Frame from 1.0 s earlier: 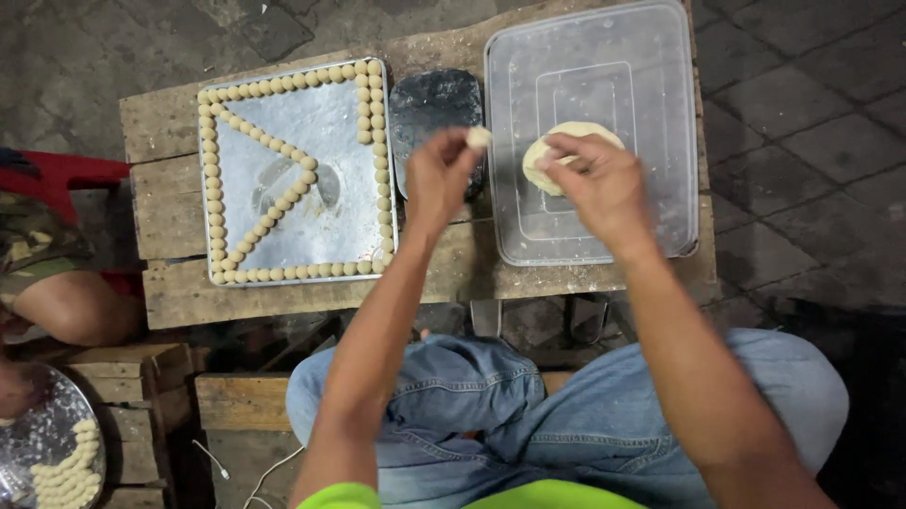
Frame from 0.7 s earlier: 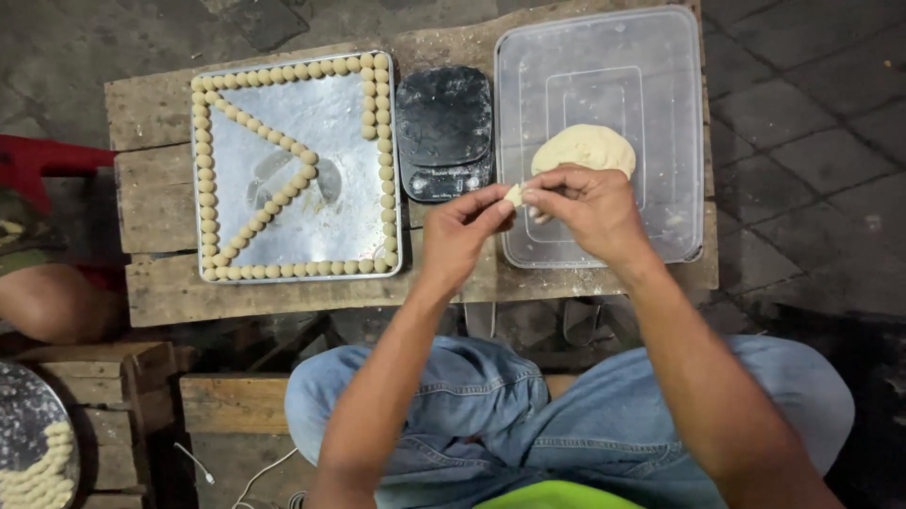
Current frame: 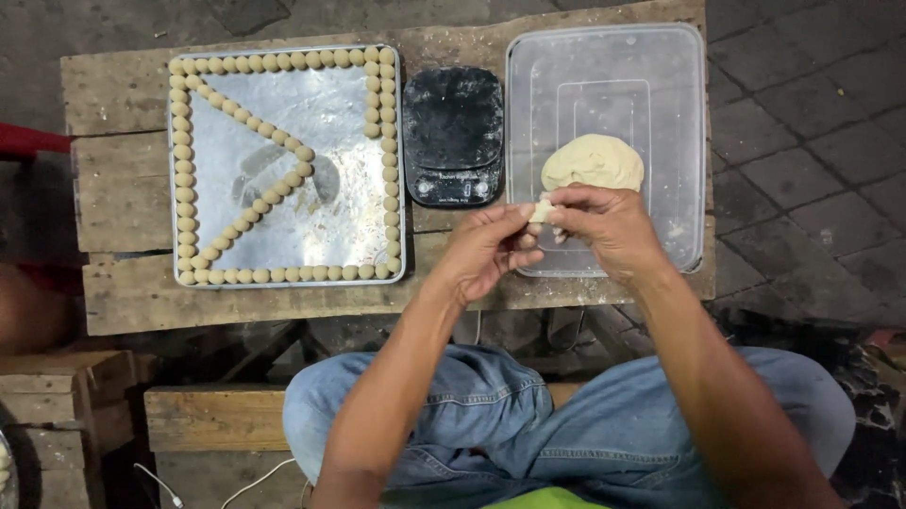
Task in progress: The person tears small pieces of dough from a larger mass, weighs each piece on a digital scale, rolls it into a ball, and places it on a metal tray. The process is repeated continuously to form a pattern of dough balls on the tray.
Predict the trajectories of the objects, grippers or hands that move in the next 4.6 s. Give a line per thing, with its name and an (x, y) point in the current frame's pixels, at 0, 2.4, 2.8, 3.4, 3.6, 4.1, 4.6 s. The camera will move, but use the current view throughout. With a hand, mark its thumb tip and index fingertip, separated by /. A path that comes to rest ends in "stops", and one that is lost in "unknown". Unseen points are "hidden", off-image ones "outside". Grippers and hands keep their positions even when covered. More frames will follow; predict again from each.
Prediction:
small dough piece: (541, 212) hidden hidden (414, 148) (362, 142) (372, 146) (374, 145)
left hand: (529, 209)/(537, 210) (549, 222)/(565, 192) (539, 222)/(565, 193) (425, 153)/(425, 140) (370, 143)/(353, 132) (369, 152)/(348, 127) (370, 143)/(353, 106)
right hand: (550, 217)/(553, 194) (584, 246)/(603, 196) (552, 227)/(565, 159) (629, 182)/(651, 119) (621, 176)/(629, 118) (618, 163)/(626, 122) (635, 156)/(637, 120)

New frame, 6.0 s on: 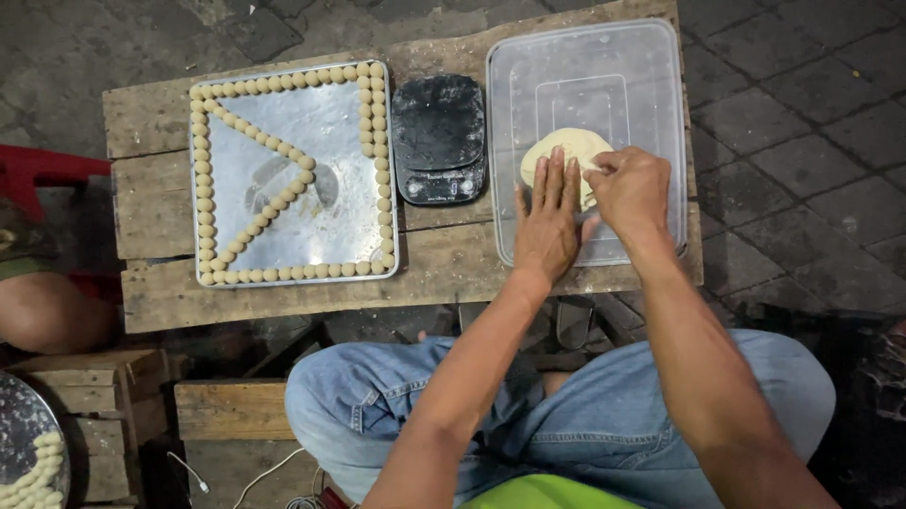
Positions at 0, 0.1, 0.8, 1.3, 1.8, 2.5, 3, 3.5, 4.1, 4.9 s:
small dough piece: hidden hidden (541, 160) (448, 130) (445, 128) (445, 128) (446, 127) (441, 132) (441, 132) (500, 150)
left hand: (601, 219)/(575, 162) (599, 217)/(573, 160) (543, 164)/(534, 156) (441, 115)/(430, 104) (575, 200)/(570, 160) (570, 174)/(548, 144) (449, 127)/(442, 119) (477, 189)/(479, 181) (737, 426)/(694, 459) (501, 158)/(494, 147)
right hand: (589, 175)/(596, 160) (585, 177)/(592, 160) (558, 182)/(564, 147) (618, 146)/(620, 129) (584, 163)/(589, 150) (584, 142)/(578, 132) (585, 139)/(585, 127) (585, 140)/(586, 131) (581, 143)/(580, 134) (524, 175)/(534, 150)

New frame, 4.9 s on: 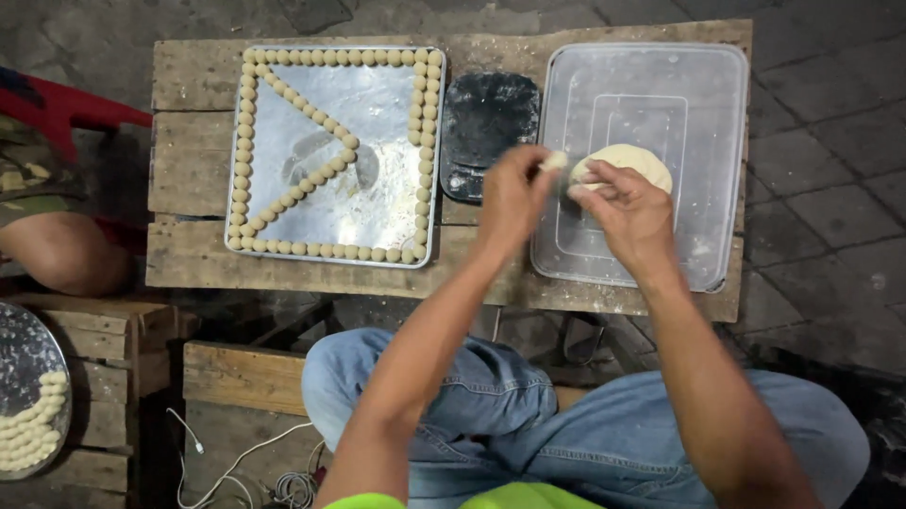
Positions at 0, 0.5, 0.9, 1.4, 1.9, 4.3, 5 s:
small dough piece: (555, 161) (552, 210) (547, 220) (548, 205) (559, 217) hidden hidden
left hand: (556, 170)/(551, 157) (539, 209)/(537, 205) (537, 208)/(540, 215) (542, 205)/(537, 190) (544, 211)/(551, 206) (590, 246)/(602, 244) (599, 237)/(612, 230)
right hand: (578, 190)/(592, 166) (564, 218)/(564, 208) (550, 225)/(553, 203) (549, 217)/(560, 191) (562, 219)/(567, 203) (584, 229)/(564, 209) (566, 227)/(588, 164)

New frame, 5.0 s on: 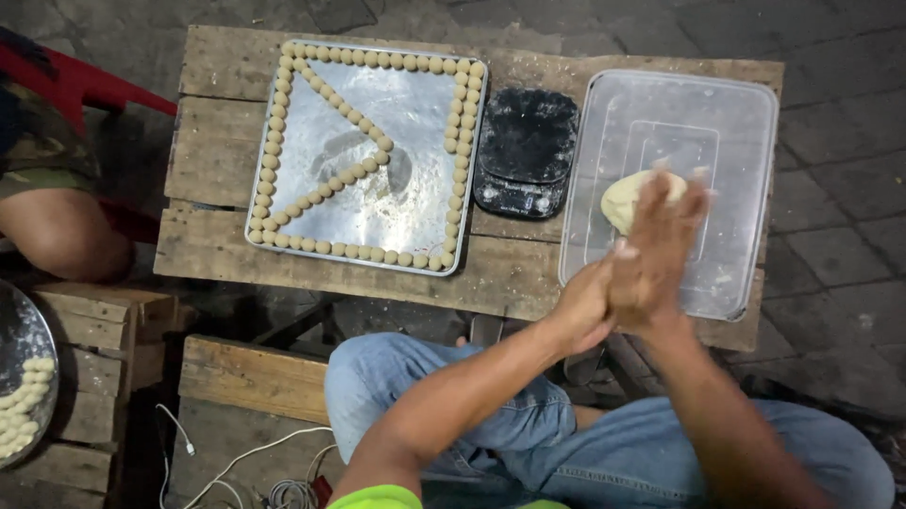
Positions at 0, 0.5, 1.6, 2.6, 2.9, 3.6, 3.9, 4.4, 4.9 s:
large dough mass: (641, 204) (641, 204) (641, 204) (653, 209) (651, 207) (647, 205) (648, 207) (657, 211) (657, 213)
small dough piece: hidden (470, 152) hidden (447, 159) stops
left hand: (645, 257)/(653, 252) (484, 156)/(480, 146) (459, 136)/(436, 112) (640, 284)/(645, 209) (649, 277)/(671, 206) (671, 276)/(683, 206) (673, 275)/(681, 207) (668, 271)/(669, 202) (626, 204)/(630, 189)
right hand: (615, 246)/(645, 185) (717, 205)/(732, 154) (748, 186)/(761, 159) (654, 242)/(699, 220) (660, 240)/(697, 216) (675, 235)/(692, 226) (680, 249)/(692, 234) (702, 234)/(708, 224) (699, 206)/(686, 208)

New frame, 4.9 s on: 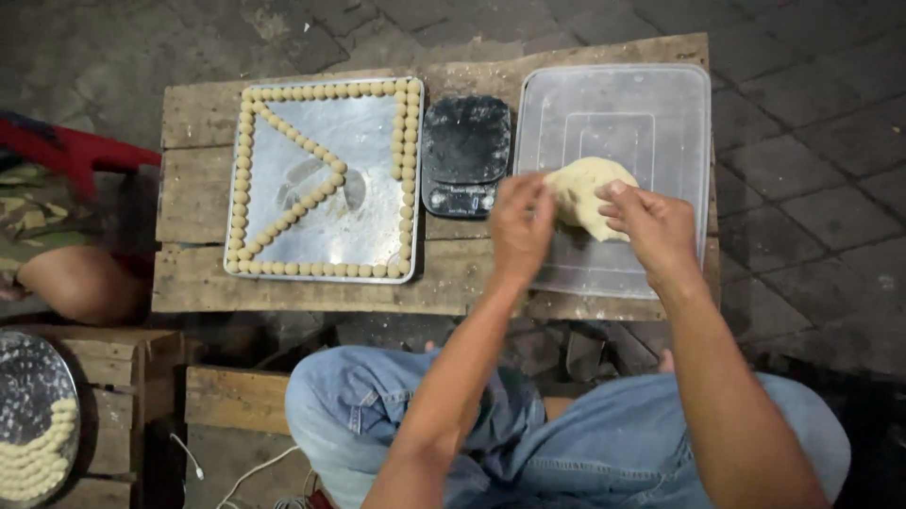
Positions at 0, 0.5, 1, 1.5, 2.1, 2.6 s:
small dough piece: (549, 181) (470, 143) (470, 143) (470, 141) (483, 168) (557, 220)
left hand: (551, 191)/(552, 176) (482, 156)/(462, 134) (584, 305)/(584, 291) (538, 268)/(533, 265) (466, 178)/(466, 161) (543, 222)/(549, 210)
right hand: (613, 183)/(608, 187) (642, 178)/(644, 169) (608, 198)/(618, 178) (462, 145)/(479, 126) (487, 174)/(491, 165) (553, 220)/(551, 217)

